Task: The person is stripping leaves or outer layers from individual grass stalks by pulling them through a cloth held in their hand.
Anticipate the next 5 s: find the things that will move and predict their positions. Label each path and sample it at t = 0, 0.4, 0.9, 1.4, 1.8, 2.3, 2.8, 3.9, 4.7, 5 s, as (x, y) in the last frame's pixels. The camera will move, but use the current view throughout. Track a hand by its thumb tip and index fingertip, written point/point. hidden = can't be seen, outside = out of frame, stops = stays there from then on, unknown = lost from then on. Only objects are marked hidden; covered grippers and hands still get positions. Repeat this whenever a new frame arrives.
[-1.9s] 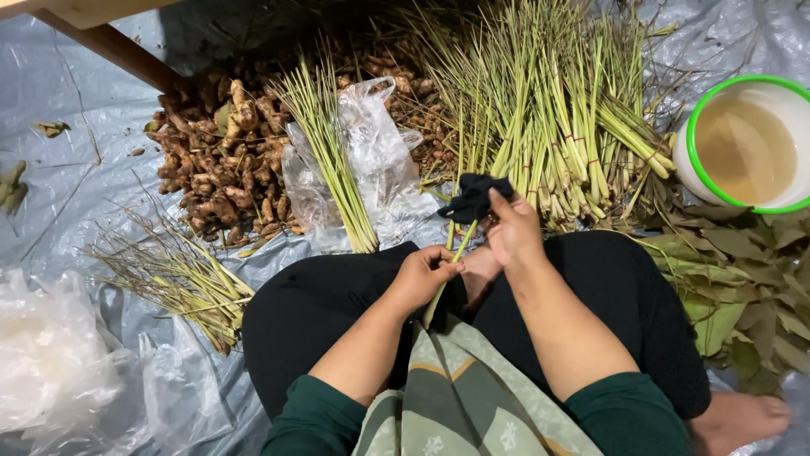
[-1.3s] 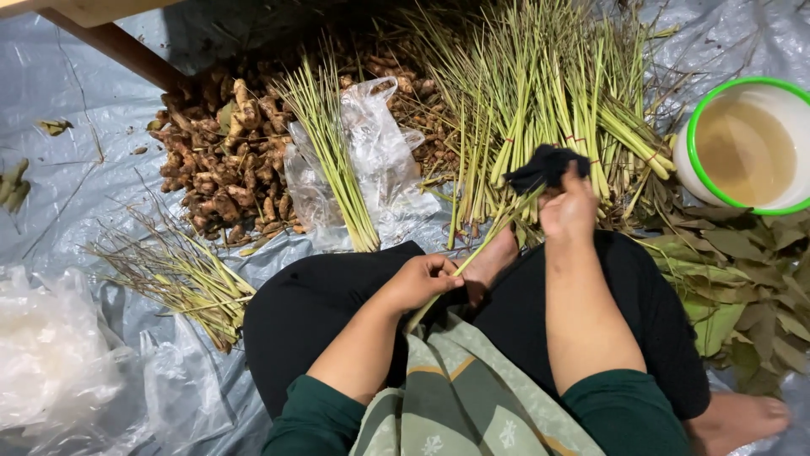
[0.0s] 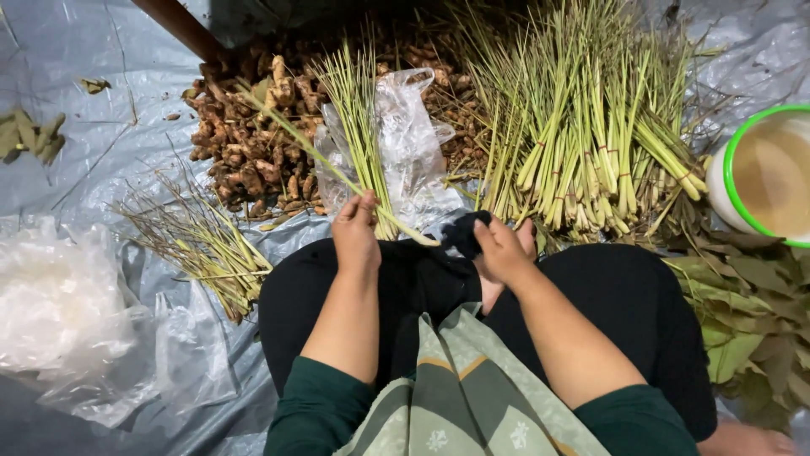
black cloth: (463, 233) (445, 232) (472, 225) (476, 230) (462, 232) (470, 241) (471, 238) (471, 240) (506, 236) (474, 237)
lemongrass stalk with pale base: (332, 168) (368, 155) (337, 172) (354, 182) (351, 189) (346, 189) (350, 192) (339, 192) (315, 195) (345, 176)
left hand: (371, 194)/(370, 194) (428, 212)/(425, 204) (417, 206)/(413, 210) (432, 213)/(428, 212) (435, 218)/(430, 218) (430, 212)/(423, 218) (430, 215)/(424, 217) (436, 223)/(429, 219) (406, 209)/(399, 202) (427, 221)/(418, 201)
right hand: (472, 228)/(474, 231) (440, 242)/(444, 231) (470, 215)/(473, 219) (476, 204)/(470, 217) (459, 221)/(450, 225) (446, 237)/(450, 226) (461, 226)/(462, 228) (460, 227)/(456, 225) (504, 200)/(507, 206) (452, 229)/(452, 223)

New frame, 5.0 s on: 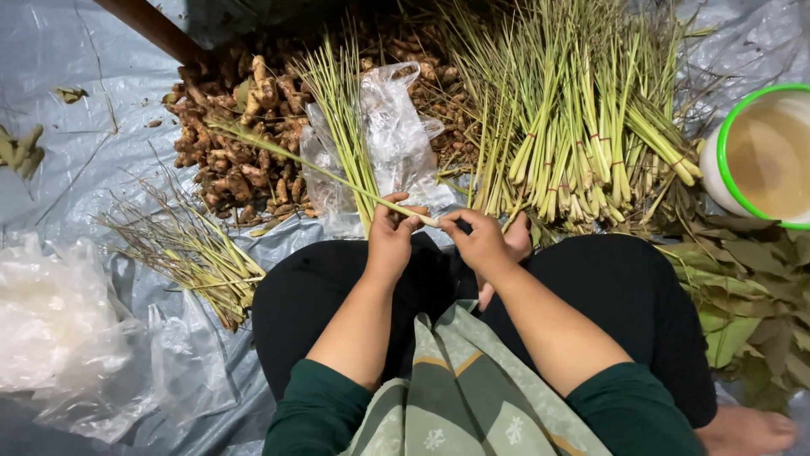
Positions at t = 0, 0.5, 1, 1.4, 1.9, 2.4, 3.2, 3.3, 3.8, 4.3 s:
black cloth: (462, 229) (462, 231) (474, 228) (476, 240) (501, 234) (597, 199) (618, 189) (622, 184) (603, 186) (576, 198)
lemongrass stalk with pale base: (328, 174) (327, 165) (342, 139) hidden hidden hidden hidden hidden hidden hidden
left hand: (414, 216)/(404, 196) (415, 217)/(404, 195) (375, 194)/(369, 186) (370, 201)/(346, 182) (383, 196)/(374, 176) (467, 208)/(467, 197) (547, 172)/(542, 162) (558, 164)/(543, 148) (553, 160)/(544, 163) (475, 222)/(471, 208)
right hand: (439, 222)/(439, 216) (447, 222)/(440, 219) (457, 217)/(456, 216) (467, 223)/(464, 215) (499, 240)/(488, 236) (646, 160)/(640, 159) (688, 165)/(682, 172) (684, 164)/(679, 168) (658, 160)/(652, 159) (592, 156)/(587, 157)

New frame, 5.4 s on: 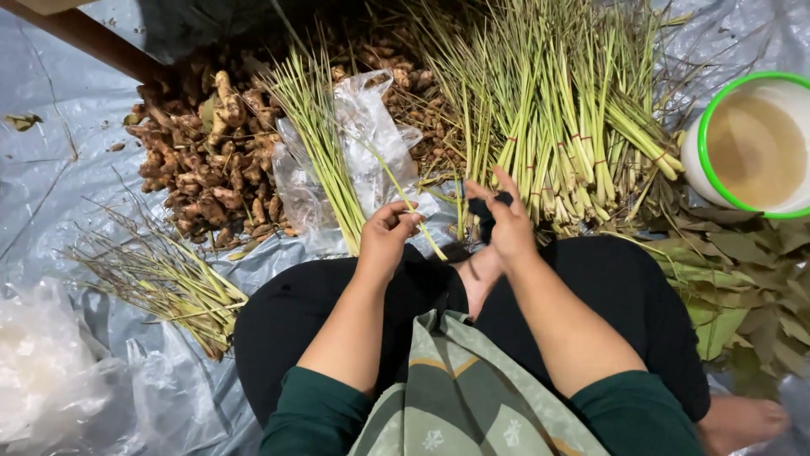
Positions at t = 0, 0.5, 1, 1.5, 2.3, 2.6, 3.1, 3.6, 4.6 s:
black cloth: (487, 212) (431, 262) (465, 215) (432, 260) (436, 254) (436, 256) (452, 207) (508, 182) (474, 201)
thin lemongrass stalk: (391, 179) (405, 179) (394, 172) (413, 167) (416, 178) (434, 193) (458, 222) (484, 217) (472, 223)
left hand: (418, 216)/(414, 205) (421, 214)/(417, 204) (416, 211)/(411, 198) (426, 217)/(422, 206) (426, 219)/(427, 217) (433, 222)/(433, 219) (454, 239)/(450, 241) (463, 263)/(460, 262) (458, 264)/(460, 257)
right hand: (485, 201)/(493, 170) (414, 249)/(417, 251) (469, 199)/(452, 184) (438, 252)/(432, 239) (425, 243)/(437, 251) (424, 246)/(431, 251) (456, 211)/(460, 212) (504, 182)/(507, 182) (485, 192)/(484, 191)

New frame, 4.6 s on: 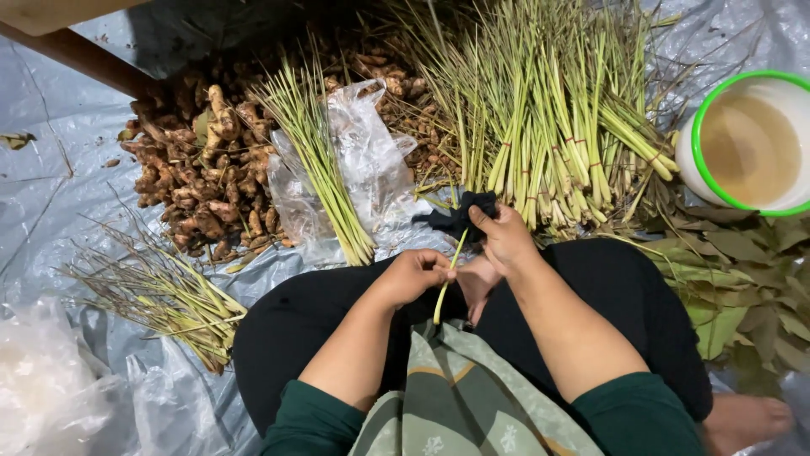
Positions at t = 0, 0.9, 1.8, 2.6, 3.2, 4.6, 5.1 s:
black cloth: (463, 217) (490, 184) (398, 251) (435, 227) (500, 177) (402, 252) (424, 235)
thin lemongrass stalk: (462, 238) (408, 305) (399, 263) (424, 265) (439, 265) (394, 255) (420, 257)
left hand: (450, 279)/(452, 272) (363, 369)/(363, 369) (407, 292)/(397, 286) (413, 319)/(407, 314) (404, 327)/(395, 321) (398, 291)/(398, 288) (408, 305)/(406, 301)
right hand: (473, 207)/(473, 206) (512, 172)/(504, 178) (412, 243)/(403, 236) (442, 217)/(442, 211) (517, 169)/(514, 167) (408, 240)/(413, 239) (429, 233)/(429, 223)

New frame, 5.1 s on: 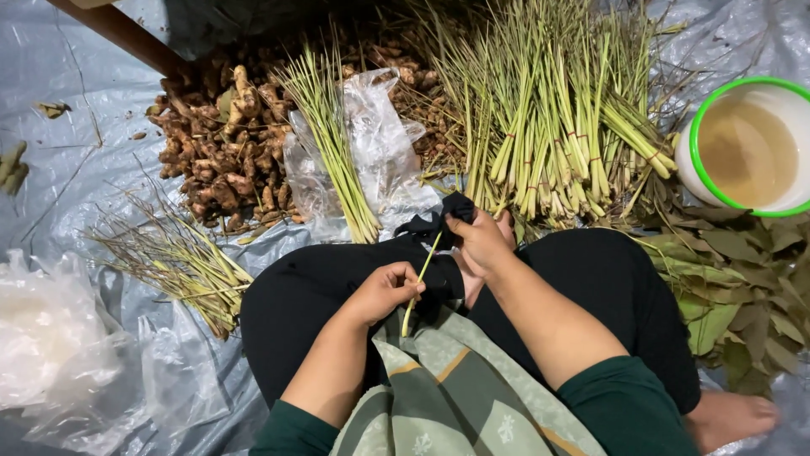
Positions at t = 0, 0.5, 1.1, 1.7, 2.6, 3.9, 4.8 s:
black cloth: (442, 220) (487, 190) (554, 161) (521, 173) (405, 254) (389, 260) (482, 222)
thin lemongrass stalk: (437, 242) (449, 252) (462, 255) (383, 203) (350, 230) (341, 227) hidden
left hand: (422, 289)/(420, 285) (423, 296)/(423, 294) (422, 303)/(421, 302) (399, 252)/(400, 248) (359, 227)/(361, 228) (366, 230)/(354, 219) (355, 192)/(321, 152)
right hand: (447, 218)/(447, 209) (501, 180)/(501, 177) (575, 157)/(575, 149) (538, 166)/(533, 165) (406, 269)/(405, 263) (400, 271)/(394, 265) (484, 206)/(482, 210)

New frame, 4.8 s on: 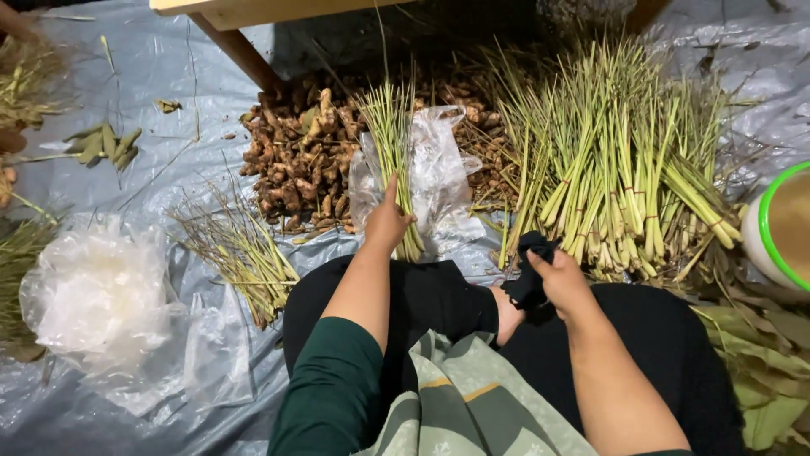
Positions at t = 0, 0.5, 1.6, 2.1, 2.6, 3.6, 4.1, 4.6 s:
black cloth: (530, 270) (523, 273) (583, 248) (592, 215) (598, 242) (536, 243) (501, 246) (470, 258)
long green lemongrass stalk: hidden hidden hidden (604, 167) (629, 143) (491, 174) (419, 171) (422, 178)
left hand: (413, 218)/(390, 175) (407, 211)/(386, 187) (467, 252)/(452, 228) (503, 293)/(497, 303) (503, 296)/(499, 293) (486, 271)/(488, 255) (464, 245)/(461, 236) (466, 250)/(463, 240)
right hand: (535, 255)/(532, 258) (525, 259)/(522, 262) (586, 223)/(584, 224) (589, 208)/(599, 205) (606, 201)/(614, 197) (528, 221)/(554, 189) (497, 240)/(506, 231) (473, 247)/(467, 244)

